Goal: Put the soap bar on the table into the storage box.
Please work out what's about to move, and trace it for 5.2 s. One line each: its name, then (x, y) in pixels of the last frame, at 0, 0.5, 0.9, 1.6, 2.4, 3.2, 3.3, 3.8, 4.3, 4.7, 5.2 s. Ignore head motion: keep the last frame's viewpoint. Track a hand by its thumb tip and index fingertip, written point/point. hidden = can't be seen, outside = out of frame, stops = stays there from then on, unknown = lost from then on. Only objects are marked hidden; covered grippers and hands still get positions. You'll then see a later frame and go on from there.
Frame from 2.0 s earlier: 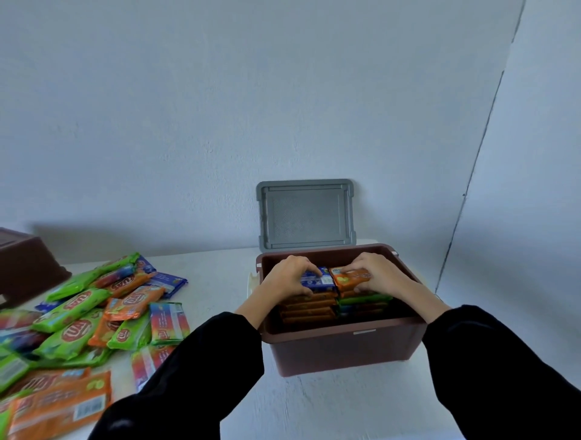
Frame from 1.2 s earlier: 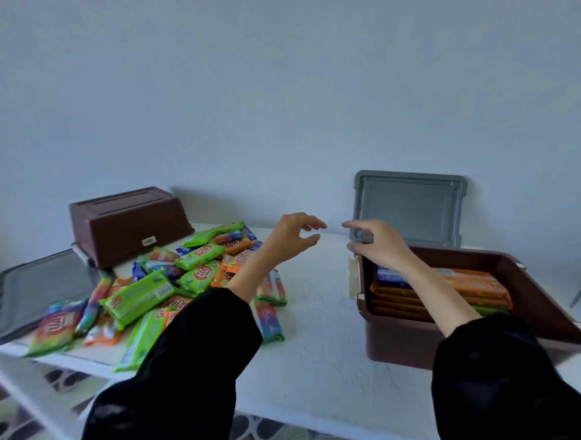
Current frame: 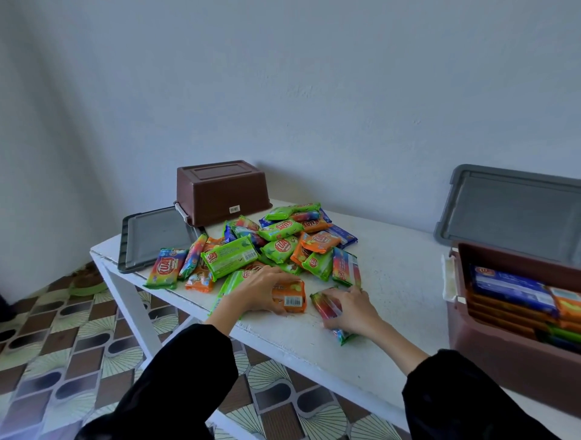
orange soap bar: (282, 296) (315, 248) (445, 237) (533, 326) (517, 350) (505, 341) stops
rainbow soap bar: (332, 316) (382, 256) (548, 261) outside (578, 388) outside stops
orange soap bar: (320, 241) (320, 241) (320, 241) (320, 241) (320, 241) (320, 241) (320, 241) (320, 241) (322, 244) (321, 246) (359, 222)
rainbow soap bar: (346, 267) (346, 267) (346, 267) (346, 267) (346, 267) (346, 267) (346, 267) (346, 270) (354, 276) (365, 276) (418, 222)
left hand: (289, 311)/(299, 276) (323, 265)/(336, 234) (457, 255)/(473, 224) (550, 355)/(562, 322) (524, 369)/(537, 343) (452, 242)/(454, 238) (397, 231)/(396, 226) (310, 233)/(305, 224) (327, 247)/(329, 234) (331, 250)/(329, 235) (374, 231)/(378, 207)
right hand: (321, 324)/(324, 288) (367, 262)/(366, 224) (526, 270)/(511, 221) outside/(560, 319) outside/(540, 342) (492, 261)/(480, 251) (446, 244)/(433, 231) (328, 257)/(324, 244) (351, 286)/(339, 250) (363, 283)/(342, 260) (413, 233)/(392, 205)

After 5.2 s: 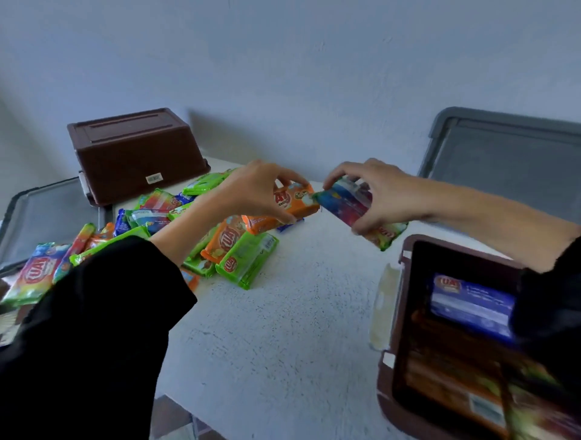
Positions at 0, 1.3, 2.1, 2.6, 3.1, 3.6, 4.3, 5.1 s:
orange soap bar: (282, 208) (482, 399) (460, 389) stops
rainbow soap bar: (358, 212) outside outside stops
green soap bar: (109, 245) (109, 245) (109, 245) (109, 245) (121, 256) (126, 253) (189, 206) (509, 371)
green soap bar: (247, 258) (247, 258) (247, 258) (247, 258) (244, 263) (245, 265) (298, 220) outside
left hand: (299, 222)/(311, 184) (493, 423)/(538, 391) (507, 359)/(509, 332) (207, 265)/(209, 242) (150, 278)/(136, 232) (147, 267)/(134, 228) (212, 231)/(204, 190) (519, 414)/(537, 352)
right hand: (348, 231)/(321, 186) outside/(514, 382) (559, 379)/(516, 324) (289, 249)/(262, 218) (260, 274)/(217, 246) (253, 275)/(217, 245) (304, 245)/(270, 197) outside/(540, 333)

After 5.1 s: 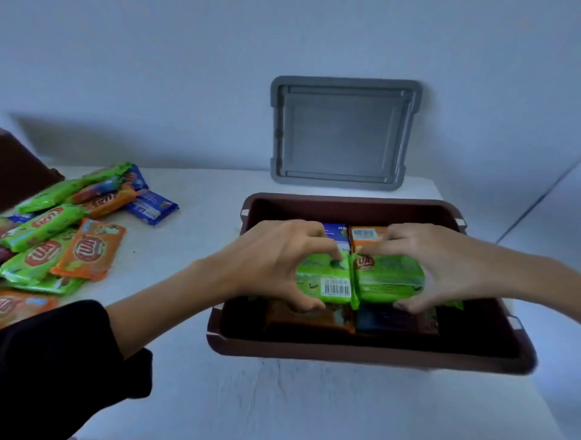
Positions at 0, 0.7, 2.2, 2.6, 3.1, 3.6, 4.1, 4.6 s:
green soap bar: (313, 278) (325, 302) (301, 300) stops
green soap bar: (395, 279) (389, 305) hidden hidden hidden hidden (388, 308) (388, 308)
green soap bar: outside outside outside outside outside outside (145, 214) (317, 273)
orange soap bar: (89, 249) (89, 249) (89, 249) (88, 259) (130, 252) (139, 230) (250, 180) (415, 281)
left hand: (324, 306)/(338, 258) (322, 344)/(329, 294) outside (4, 339)/outside outside (13, 329)/outside (158, 232)/(162, 167) (324, 302)/(360, 247)
right hand: (384, 309)/(342, 243) (381, 329)/(346, 271) (92, 244)/(58, 213) (77, 277)/(68, 254) (104, 277)/(109, 234) (124, 253)/(95, 217) (248, 208)/(184, 149) (426, 319)/(355, 261)

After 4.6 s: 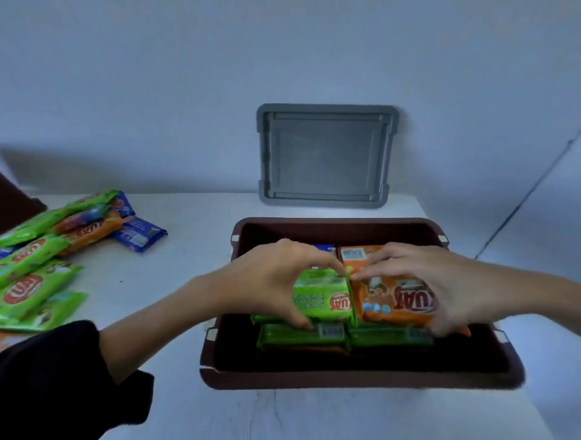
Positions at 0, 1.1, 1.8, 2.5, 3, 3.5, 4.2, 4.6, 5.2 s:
green soap bar: (309, 296) (305, 320) (305, 320) (305, 320) (305, 320) (305, 320) hidden hidden hidden
orange soap bar: (404, 299) (395, 317) (395, 317) (395, 317) (395, 317) (395, 317) hidden hidden hidden
green soap bar: (31, 255) (31, 255) (31, 255) (44, 262) (52, 246) (181, 214) (310, 313) (312, 316) (307, 313)
blue soap bar: (139, 234) (139, 234) (139, 234) (152, 254) (154, 234) (275, 211) (396, 311) (392, 315) (401, 310)
left hand: (317, 326)/(349, 268) (307, 288)/(306, 267) (16, 247)/(11, 229) (60, 269)/(41, 231) (69, 253)/(54, 223) (199, 232)/(208, 184) (324, 333)/(351, 286) (329, 331)/(352, 282) (315, 191)/(324, 171)
right hand: (417, 337)/(345, 282) (343, 297)/(312, 264) (110, 222)/(91, 198) (152, 270)/(133, 235) (146, 247)/(120, 218) (270, 233)/(226, 182) (400, 342)/(349, 285) (393, 339)/(343, 287) (368, 211)/(353, 173)

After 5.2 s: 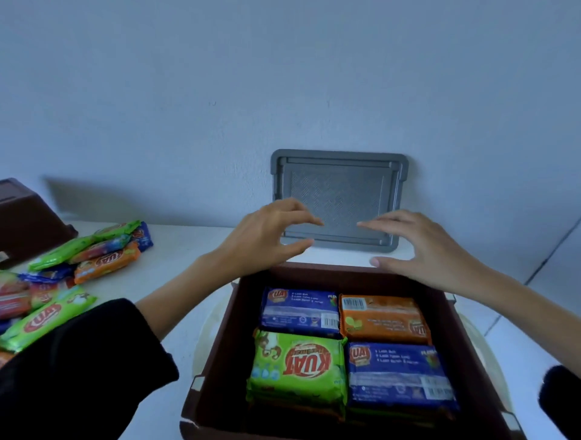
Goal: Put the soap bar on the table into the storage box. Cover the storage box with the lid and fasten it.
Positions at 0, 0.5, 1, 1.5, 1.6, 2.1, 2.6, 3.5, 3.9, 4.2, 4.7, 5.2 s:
gray box lid: (338, 199) (335, 199) (340, 177) (347, 201) (343, 239) (345, 332) (348, 347) (343, 348) (342, 348) (341, 355) (343, 352) (347, 260)
brown storage box: (347, 358) (347, 358) (347, 358) (347, 358) (347, 358) (347, 358) (347, 358) (347, 358) (347, 358) (347, 358) (341, 398) (344, 311)
left hand: (314, 238)/(324, 219) (303, 219)/(295, 173) (303, 209)/(290, 151) (291, 216)/(265, 156) (285, 247)/(260, 188) (291, 324)/(263, 265) (290, 341)/(262, 289) (296, 336)/(246, 268) (291, 323)/(248, 277) (306, 343)/(292, 304) (325, 362)/(329, 327) (333, 266)/(332, 258)
right hand: (368, 261)/(353, 223) (368, 222)/(386, 177) (379, 212)/(394, 158) (398, 225)/(414, 161) (397, 259)/(413, 195) (400, 357)/(428, 299) (407, 363)/(431, 310) (415, 353)/(451, 292) (417, 352)/(428, 297) (405, 364)/(397, 327) (369, 378)/(359, 326) (368, 274)/(361, 252)

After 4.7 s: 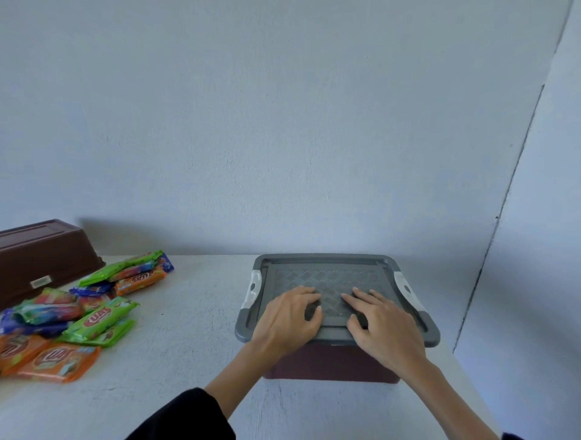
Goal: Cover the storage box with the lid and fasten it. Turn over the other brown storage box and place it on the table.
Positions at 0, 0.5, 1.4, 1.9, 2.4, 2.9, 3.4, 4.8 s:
gray box lid: (331, 296) (330, 257) (326, 233) stops
brown storage box: (333, 349) (332, 305) (327, 267) (319, 259) stops
brown storage box: (45, 259) (45, 259) (45, 259) (45, 259) (45, 259) (45, 259) (41, 272) (214, 291)
left hand: (321, 303)/(322, 289) (322, 260)/(321, 257) (316, 234)/(317, 232) (265, 245)/(268, 235) (21, 285)/(31, 273) outside outside (153, 256)/(165, 239)
right hand: (348, 309)/(340, 286) (344, 263)/(339, 252) (336, 233)/(333, 227) (308, 245)/(302, 232) (112, 272)/(107, 258) (36, 242)/(35, 232) (35, 234)/(45, 228) (197, 266)/(212, 254)

